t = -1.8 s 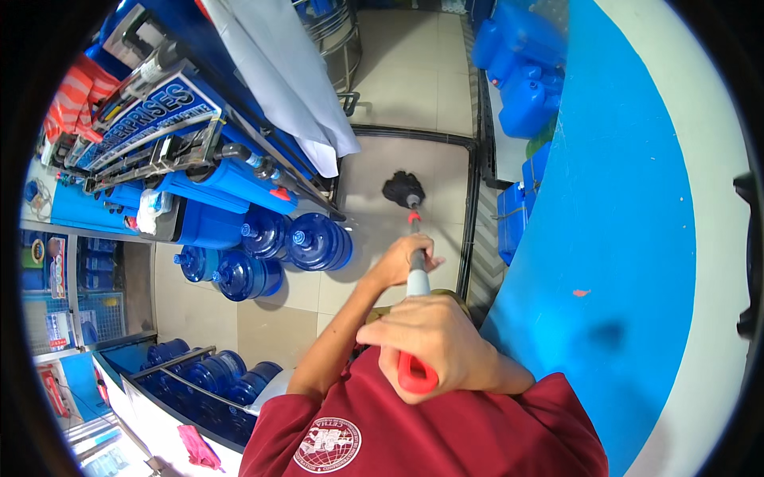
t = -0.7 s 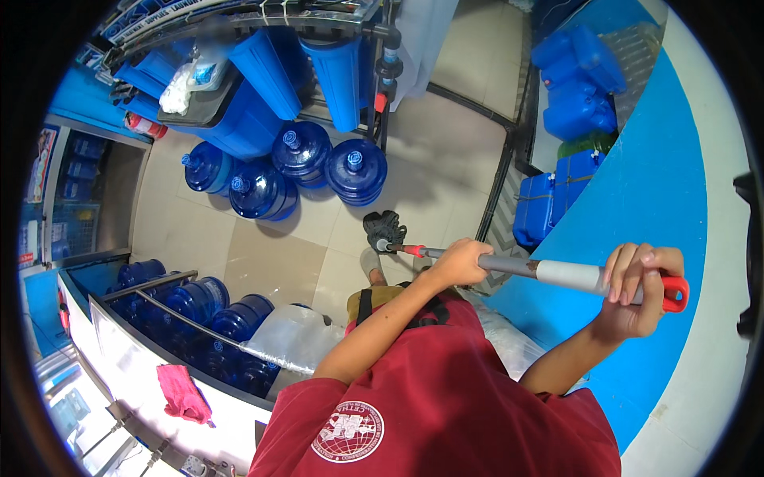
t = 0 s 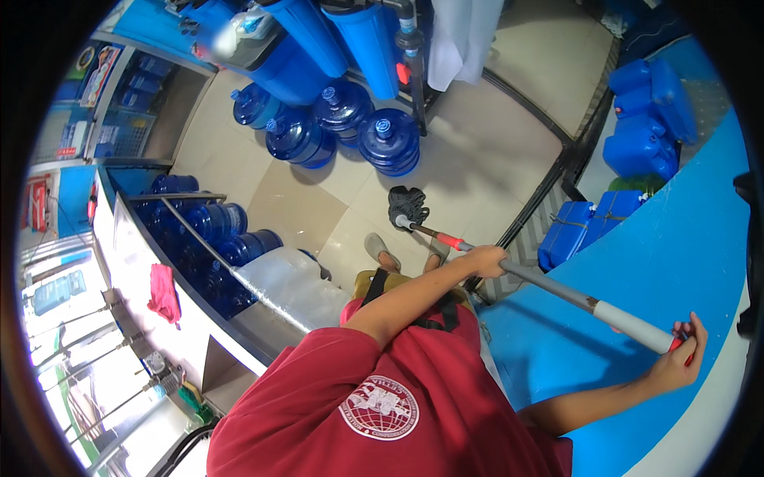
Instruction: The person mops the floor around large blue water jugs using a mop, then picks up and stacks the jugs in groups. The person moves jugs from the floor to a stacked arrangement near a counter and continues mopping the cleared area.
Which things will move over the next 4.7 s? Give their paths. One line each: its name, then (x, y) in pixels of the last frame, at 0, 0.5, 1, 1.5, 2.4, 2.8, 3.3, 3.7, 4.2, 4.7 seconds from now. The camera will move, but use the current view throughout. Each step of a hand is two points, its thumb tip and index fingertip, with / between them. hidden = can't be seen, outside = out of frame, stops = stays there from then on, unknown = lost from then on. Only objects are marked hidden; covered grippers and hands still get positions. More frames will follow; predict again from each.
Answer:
mop with grey and red handle: (460, 244) (426, 236) (328, 259) (316, 276) (258, 230) (214, 194) (189, 184) (175, 174) (163, 182) (172, 175)
left hand: (502, 272)/(500, 269) (477, 244)/(477, 241) (381, 254)/(382, 255) (384, 275)/(380, 273) (316, 233)/(315, 226) (271, 208)/(263, 198) (246, 179)/(242, 180) (248, 161)/(250, 160) (230, 159)/(228, 163) (222, 166)/(219, 172)
right hand: (691, 337)/(696, 312) (669, 246)/(658, 229) (480, 314)/(456, 302) (507, 394)/(478, 394) (360, 205)/(357, 218) (242, 187)/(242, 201) (185, 151)/(184, 164) (124, 105)/(135, 130) (105, 148)/(114, 158) (172, 174)/(166, 185)

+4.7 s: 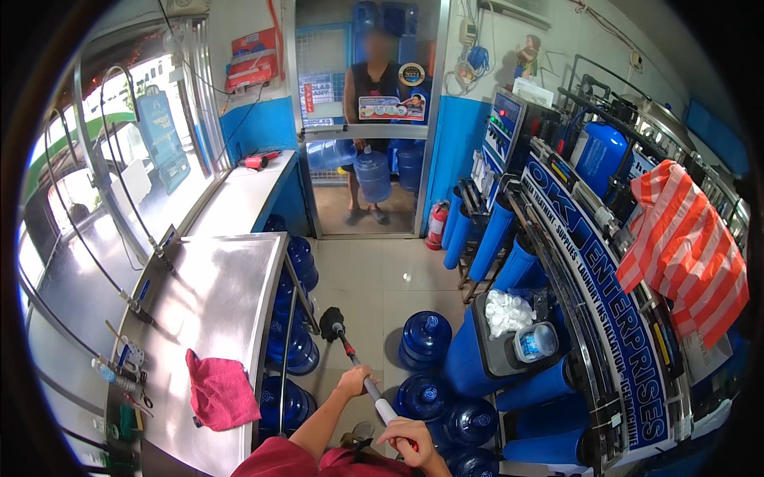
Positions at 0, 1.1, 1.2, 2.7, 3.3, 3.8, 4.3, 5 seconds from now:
mop with grey and red handle: (355, 358) (312, 300) (307, 290) (298, 175) (317, 223) (319, 289) (334, 349) (363, 223)
left hand: (377, 382)/(368, 380) (348, 329)/(342, 331) (342, 321)/(335, 323) (311, 204)/(309, 211) (334, 200)/(334, 202) (338, 265)/(336, 264) (361, 365)/(357, 369) (381, 190)/(380, 191)
right hand: (398, 442)/(383, 441) (327, 353)/(316, 353) (312, 342)/(303, 343) (279, 136)/(278, 126) (314, 105)/(318, 101) (316, 158)/(321, 150) (347, 252)/(357, 253) (374, 94)/(375, 97)

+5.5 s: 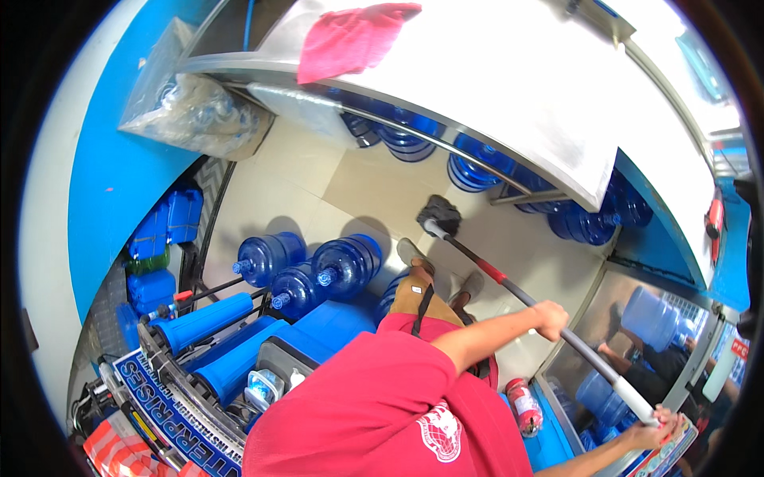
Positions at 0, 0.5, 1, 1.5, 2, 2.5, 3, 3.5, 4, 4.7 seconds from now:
mop with grey and red handle: (501, 278) (308, 186) (356, 221) (563, 394) (575, 367) (503, 232) (437, 177) (508, 196) (511, 138) (243, 70)
aluminium-framed glass door: (668, 364) (668, 364) (668, 364) (668, 364) (668, 364) (668, 364) (668, 364) (660, 391) (639, 388) (550, 460)
left hand: (548, 335)/(548, 330) (349, 215)/(335, 192) (406, 255)/(402, 228) (543, 379)/(541, 370) (540, 336)/(536, 324) (466, 214)/(459, 210) (433, 182)/(422, 176) (520, 207)/(512, 200) (528, 153)/(524, 148) (228, 26)/(238, 16)
right hand: (674, 417)/(678, 411) (381, 250)/(375, 252) (466, 305)/(465, 307) outside (650, 446)/(654, 441) (639, 282)/(637, 263) (701, 324)/(705, 328) (690, 298)/(699, 311) (660, 331)/(658, 339) (520, 427)/(528, 427)

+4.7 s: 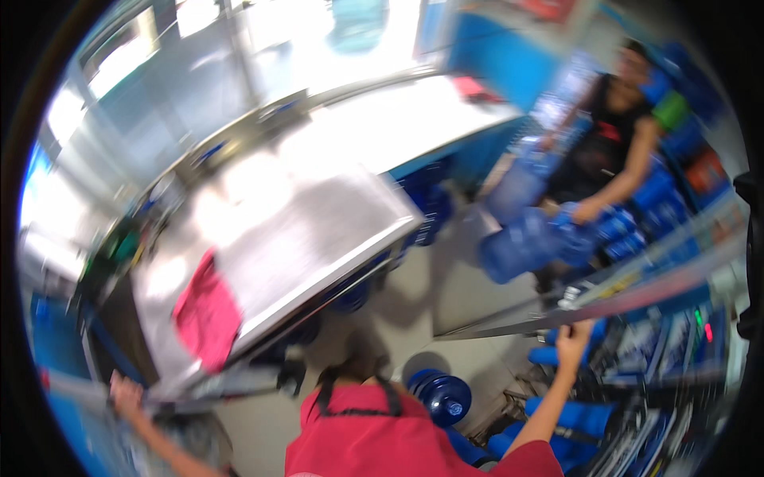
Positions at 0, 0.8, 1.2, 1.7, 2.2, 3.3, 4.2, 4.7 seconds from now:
mop with grey and red handle: (167, 398) (257, 418) (264, 417) (230, 442) stops
aluminium-framed glass door: (609, 298) (621, 308) (616, 302) (599, 316) (599, 316) (590, 371) (599, 345) (612, 311)
pale blue water jug with blue cap: (511, 250) (511, 250) (511, 250) (511, 250) (511, 250) (475, 289) (429, 296) (388, 300)
left hand: (123, 374)/(120, 361) (161, 375)/(159, 383) (173, 391)/(157, 405) (289, 326)/(287, 318) (537, 403)/(575, 364) (456, 311)/(460, 298) (414, 309)/(418, 294) (383, 319)/(381, 302)
right hand: (567, 326)/(569, 319) (574, 321)/(590, 333) (571, 315)/(589, 325) (565, 324)/(584, 327) (548, 380)/(555, 377) (512, 474)/(517, 468) (537, 458)/(538, 452) (532, 420)/(526, 413)

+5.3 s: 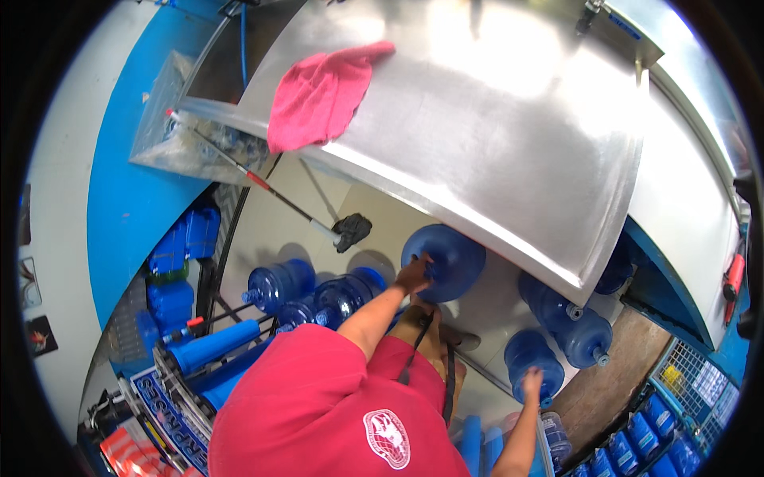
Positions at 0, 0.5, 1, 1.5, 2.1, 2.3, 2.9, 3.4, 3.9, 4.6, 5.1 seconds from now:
aluminium-framed glass door: (501, 429) (501, 429) (501, 429) outside outside outside outside outside outside (401, 467) hidden
pale blue water jug with blue cap: (443, 261) (396, 263) (404, 257) (418, 236) (418, 236) (418, 236) (418, 236) (418, 236) (418, 236) (418, 236) (411, 235)
dark blue full water jug: (413, 344) (413, 344) (413, 344) (413, 344) (413, 344) (413, 344) (403, 354) (426, 334) (434, 360) (426, 365) (426, 365)
left hand: (430, 280)/(430, 258) (392, 283)/(379, 265) (403, 275)/(399, 257) (406, 275)/(413, 254) outside outside outside outside outside outside (420, 244)/(401, 228)
right hand: (530, 365)/(530, 365) (567, 314)/(585, 309) (528, 370)/(536, 367) (406, 422)/(424, 423) (419, 409)/(434, 416) (405, 441)/(411, 438) (394, 380)/(391, 369) (422, 362)/(426, 353) (446, 368)/(433, 356) (498, 332)/(498, 323) (575, 315)/(587, 308)

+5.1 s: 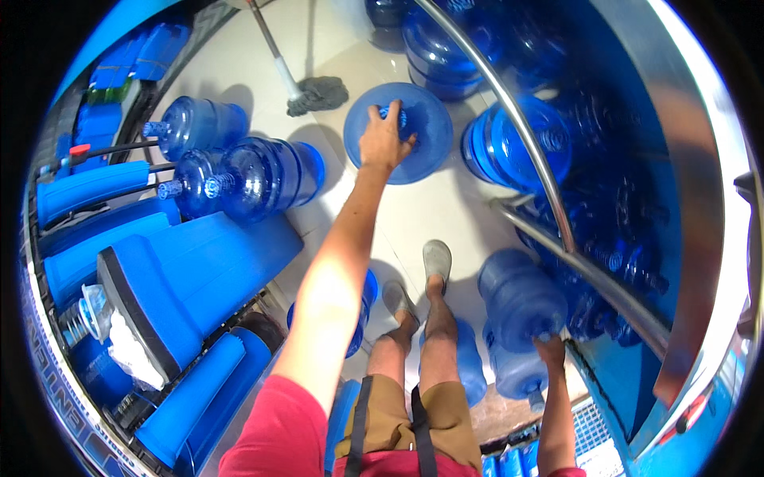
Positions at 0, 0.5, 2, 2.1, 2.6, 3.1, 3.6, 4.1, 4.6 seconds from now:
pale blue water jug with blue cap: (398, 131) (376, 176) (88, 76) (112, 76) (160, 64) (178, 56) (172, 64) stops
pale blue water jug with white cap: (522, 298) (502, 280) outside outside (203, 10) (216, 9) (215, 26) (205, 23) hidden
left hand: (413, 142)/(399, 105) (323, 164)/(287, 153) unknown
right hand: (531, 339)/(545, 337) (517, 330)/(535, 325) unknown

